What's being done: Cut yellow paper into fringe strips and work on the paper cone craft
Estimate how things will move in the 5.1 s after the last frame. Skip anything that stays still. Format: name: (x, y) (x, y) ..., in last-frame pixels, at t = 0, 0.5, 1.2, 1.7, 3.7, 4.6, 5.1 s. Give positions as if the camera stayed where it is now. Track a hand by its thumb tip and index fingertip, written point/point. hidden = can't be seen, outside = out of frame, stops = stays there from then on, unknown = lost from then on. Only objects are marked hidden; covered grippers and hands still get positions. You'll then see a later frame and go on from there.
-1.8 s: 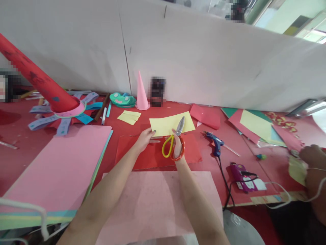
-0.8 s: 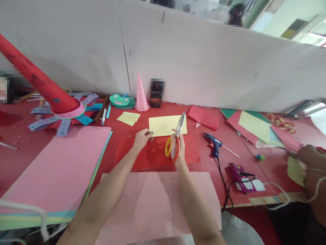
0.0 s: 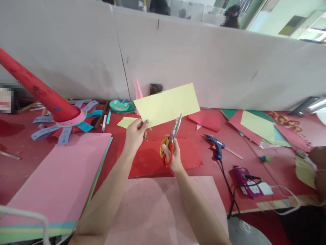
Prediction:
scissors with red and yellow handles: (171, 142) (166, 143) (161, 146) (164, 145) (163, 144) (162, 144) (161, 146)
yellow paper sheet: (167, 105) (165, 104) (167, 97) (176, 108) (177, 111) (155, 113) (147, 115)
left hand: (149, 121)/(148, 128) (147, 122)/(146, 124) (147, 118)/(144, 121) (155, 124)/(153, 126) (154, 125)/(152, 128) (153, 126)/(151, 127) (149, 122)/(147, 125)
right hand: (163, 146)/(165, 137) (159, 149)/(162, 137) (155, 152)/(157, 142) (158, 148)/(159, 141) (158, 147)/(158, 142) (157, 148)/(158, 144) (155, 150)/(157, 145)

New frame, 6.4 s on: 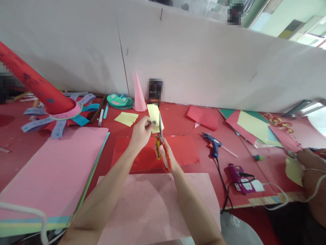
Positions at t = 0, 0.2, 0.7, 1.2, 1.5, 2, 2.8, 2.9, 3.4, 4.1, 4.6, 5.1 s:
yellow paper sheet: (155, 116) (155, 116) (156, 116) (159, 114) (153, 114) (151, 118) (167, 120) (167, 119) (158, 121) (163, 117) (170, 112) (168, 126)
right hand: (160, 146)/(155, 138) (160, 145)/(155, 138) (159, 145)/(155, 140) (157, 144)/(156, 141) (155, 145)/(155, 142) (157, 147)/(152, 143) (159, 144)/(156, 144) (159, 144)/(157, 145) (159, 143)/(157, 143) (160, 144)/(156, 145) (160, 143)/(161, 135) (160, 143)/(158, 150)

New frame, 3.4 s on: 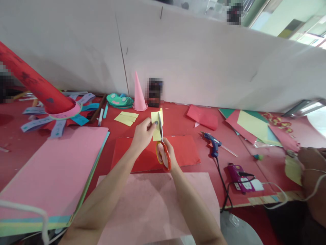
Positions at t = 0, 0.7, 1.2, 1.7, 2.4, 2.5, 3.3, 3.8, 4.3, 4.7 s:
scissors with red and yellow handles: (162, 142) (162, 142) (163, 142) (164, 142) (164, 143) (164, 143) (163, 142) (163, 142) (164, 142) (170, 140)
yellow paper sheet: (158, 121) (163, 117) (170, 112) (167, 125) stops
yellow paper strip: hidden hidden hidden (158, 132) (157, 132) (157, 132) (123, 123) (118, 123) stops
left hand: (156, 123)/(148, 129) (154, 121)/(150, 128) (156, 123)/(152, 129) (156, 123)/(153, 129) (157, 124)/(152, 130) (157, 123)/(152, 129) (117, 119)/(120, 121) (136, 128)/(132, 121) (142, 129)/(133, 123) (159, 136)/(152, 129)
right hand: (159, 143)/(156, 143) (160, 144)/(156, 145) (160, 143)/(161, 135) (160, 143)/(158, 150) (160, 142)/(159, 146) (160, 142)/(159, 145) (162, 139)/(157, 142) (162, 139)/(157, 142) (162, 139)/(157, 142) (170, 136)/(163, 142)

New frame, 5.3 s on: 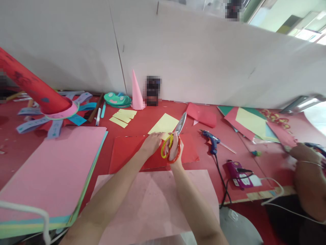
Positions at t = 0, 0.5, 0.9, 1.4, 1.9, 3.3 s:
scissors with red and yellow handles: (174, 139) (174, 139) (174, 139) (175, 139) (174, 139) (158, 142)
yellow paper sheet: (164, 125) (163, 125) (163, 127) (165, 128) (171, 140) (141, 89)
left hand: (161, 140)/(167, 135) (151, 132)/(159, 130) (149, 134)/(157, 130) (160, 136)/(159, 135) (160, 142)/(160, 143) (132, 107)/(132, 111)
right hand: (177, 133)/(169, 136) (175, 133)/(169, 135) (175, 133)/(168, 135) (178, 133)/(171, 134) (179, 132)/(172, 134) (154, 146)/(150, 139)

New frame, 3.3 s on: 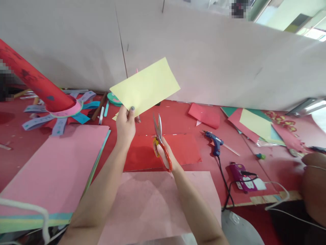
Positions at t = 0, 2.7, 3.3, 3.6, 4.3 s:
yellow paper sheet: (146, 88) (171, 107) (150, 108) (149, 109) (171, 115)
left hand: (135, 106)/(136, 110) (152, 120)/(152, 123) (150, 117)/(149, 123) (149, 117)/(149, 122) (158, 123)/(155, 129)

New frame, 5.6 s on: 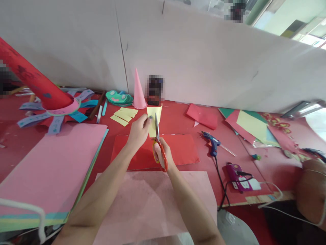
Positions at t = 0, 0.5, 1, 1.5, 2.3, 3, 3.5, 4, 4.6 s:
yellow paper sheet: (155, 117) (170, 120) (158, 120) (155, 120) (161, 119) (158, 121) (149, 129) stops
yellow paper strip: hidden hidden hidden hidden (157, 129) (156, 128) (153, 123) (136, 125) (113, 121)
left hand: (151, 119)/(145, 126) (155, 121)/(149, 128) (154, 121)/(148, 128) (151, 119)/(146, 126) (154, 122)/(149, 128) (154, 121)/(148, 128) (151, 119)/(145, 126) (135, 119)/(135, 123) (115, 122)/(109, 114)

